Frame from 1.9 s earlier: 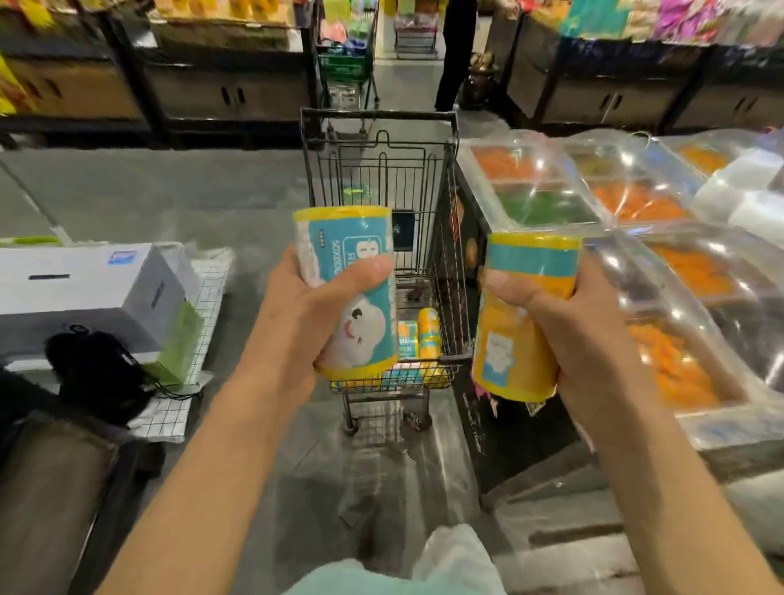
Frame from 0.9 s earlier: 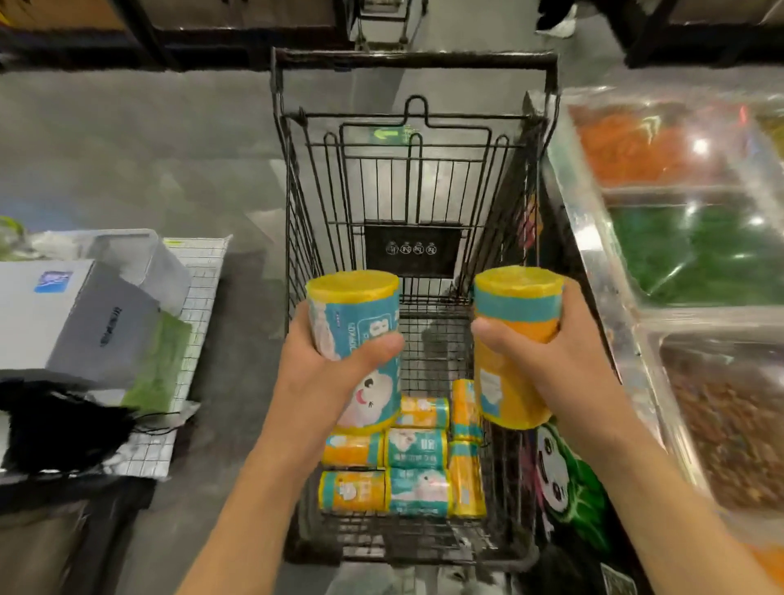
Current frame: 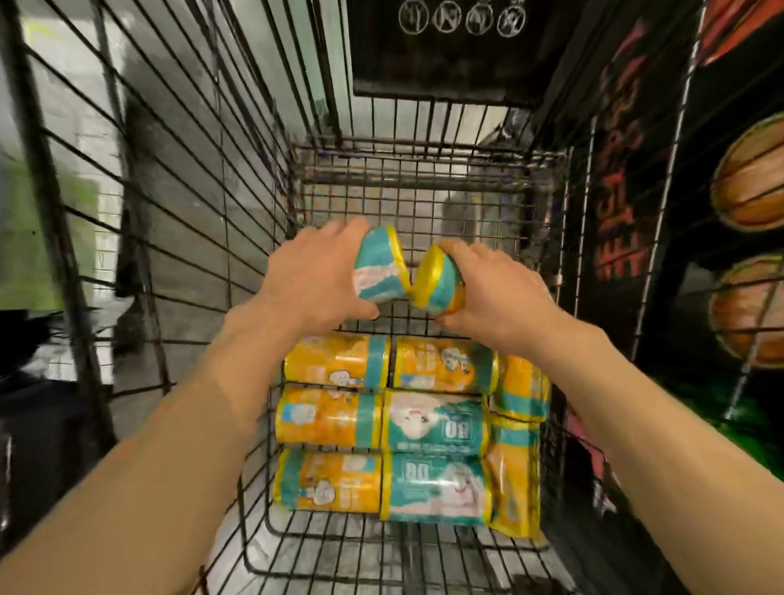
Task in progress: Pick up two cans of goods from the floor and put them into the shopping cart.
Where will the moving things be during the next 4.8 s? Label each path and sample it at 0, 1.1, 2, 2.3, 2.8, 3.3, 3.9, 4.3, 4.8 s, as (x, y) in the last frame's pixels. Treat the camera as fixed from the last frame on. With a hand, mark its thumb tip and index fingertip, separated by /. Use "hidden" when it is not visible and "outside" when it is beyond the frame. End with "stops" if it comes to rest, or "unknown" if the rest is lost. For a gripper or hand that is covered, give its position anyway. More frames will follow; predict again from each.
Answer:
teal can with yellow ends: (368, 264) (346, 318) (357, 326) (357, 326) (357, 326) hidden hidden hidden hidden
orange can with teal band: (446, 282) (439, 322) (442, 323) (442, 323) (442, 323) hidden hidden hidden hidden
left hand: (381, 317)/(367, 235) (374, 313)/(377, 288) (392, 280)/(388, 264) (355, 316)/(346, 274) unknown
right hand: (434, 322)/(435, 242) (397, 314)/(399, 292) (406, 287)/(415, 266) (418, 301)/(429, 266) unknown

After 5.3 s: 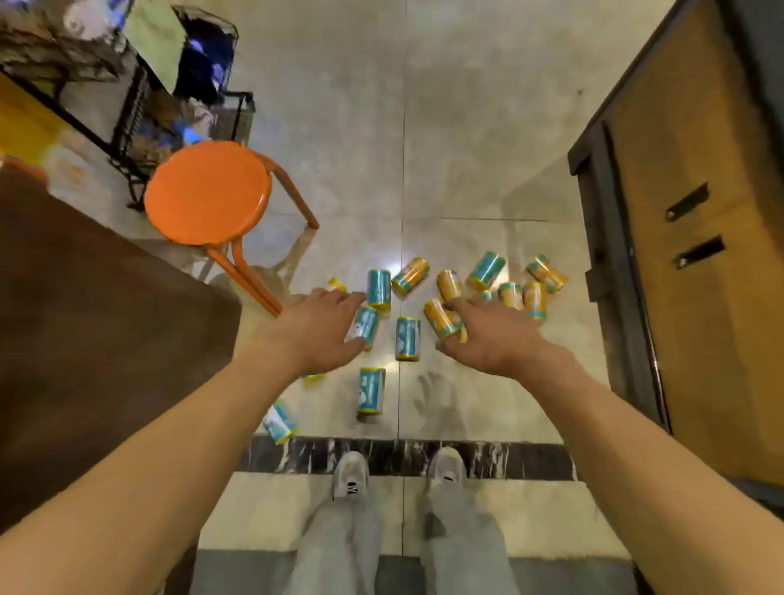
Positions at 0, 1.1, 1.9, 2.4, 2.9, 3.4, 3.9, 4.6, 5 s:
teal can with yellow ends: (371, 391) (371, 391) (373, 391) (371, 371) (346, 350) outside hidden hidden hidden
teal can with yellow ends: (408, 339) (408, 339) (418, 339) (415, 344) (401, 344) (186, 97) hidden hidden hidden
left hand: (367, 333)/(363, 285) (367, 360)/(362, 340) (381, 376)/(363, 371) (384, 365)/(367, 354) (357, 346)/(350, 327) unknown
right hand: (435, 337)/(445, 299) (401, 344)/(416, 325) (403, 338)/(431, 325) (402, 345)/(418, 331) (391, 354)/(395, 329) outside/(152, 27) unknown

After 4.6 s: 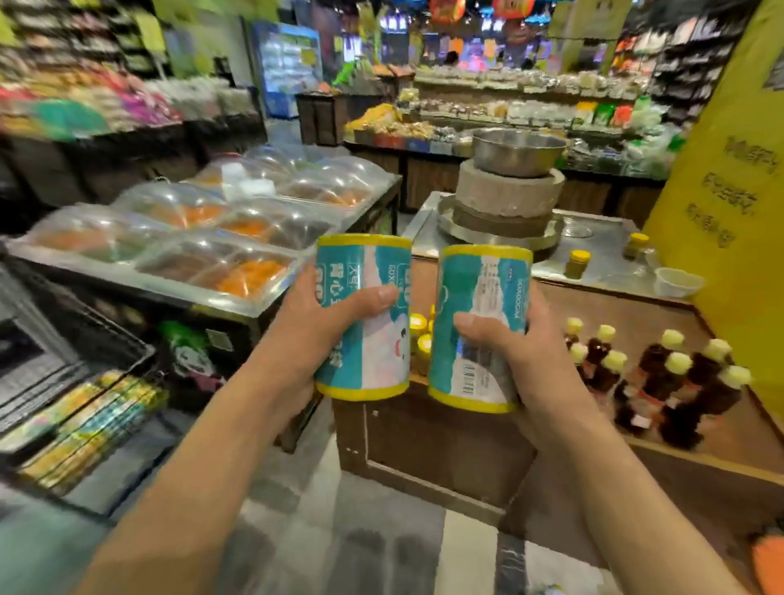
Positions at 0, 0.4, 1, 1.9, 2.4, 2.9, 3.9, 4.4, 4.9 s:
teal can with yellow ends: (363, 317) (16, 342) outside outside outside outside (11, 433) (9, 423) hidden
teal can with yellow ends: (480, 328) (195, 298) (98, 246) outside outside (28, 380) (50, 401) stops
left hand: (398, 303)/(379, 272) (24, 309)/(27, 294) outside outside outside outside (33, 420)/(20, 423) (20, 420)/(6, 408) outside
right hand: (454, 330)/(470, 288) (131, 307)/(182, 269) (68, 243)/(78, 229) outside outside (40, 387)/(12, 377) (30, 412)/(23, 413) (28, 402)/(24, 400) (27, 348)/(29, 342)

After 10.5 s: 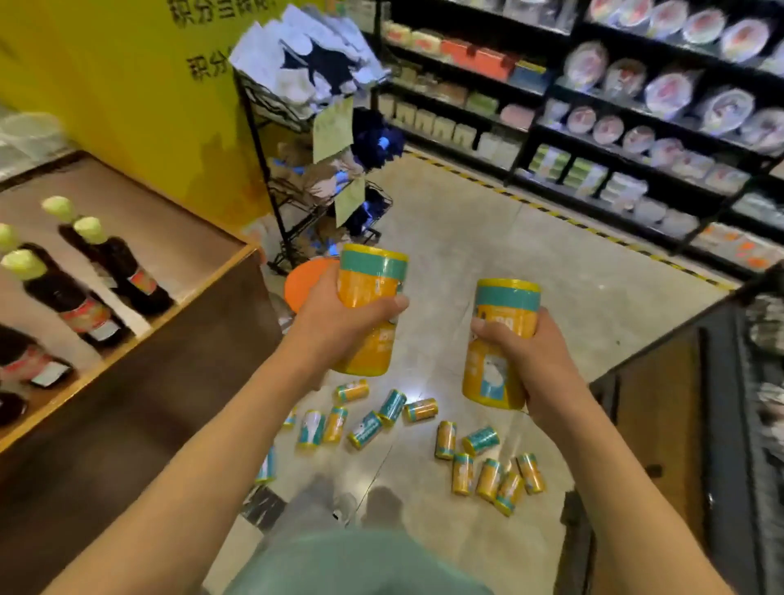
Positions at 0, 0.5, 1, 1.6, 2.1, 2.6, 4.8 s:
orange can with teal band: (369, 309) outside hidden hidden hidden hidden hidden
orange can with teal band: (501, 343) (9, 544) hidden hidden hidden hidden hidden
left hand: (406, 302)/(376, 278) outside unknown
right hand: (467, 329)/(490, 314) outside unknown

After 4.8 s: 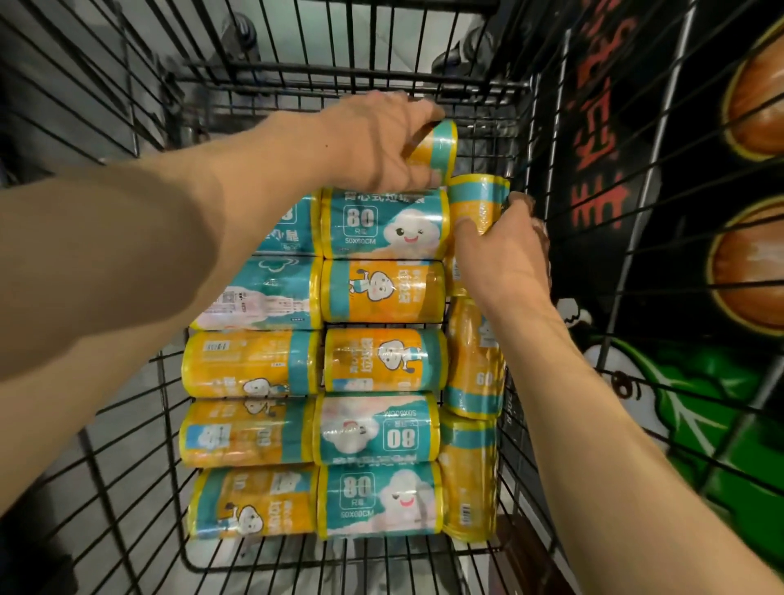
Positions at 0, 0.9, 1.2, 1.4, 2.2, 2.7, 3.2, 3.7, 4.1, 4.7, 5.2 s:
orange can with teal band: (420, 152) (378, 204) (378, 204) hidden hidden hidden hidden hidden hidden hidden hidden
orange can with teal band: (477, 227) (478, 273) (478, 273) hidden hidden hidden hidden hidden hidden hidden hidden
right hand: (468, 211)/(506, 197) outside/(602, 457) unknown

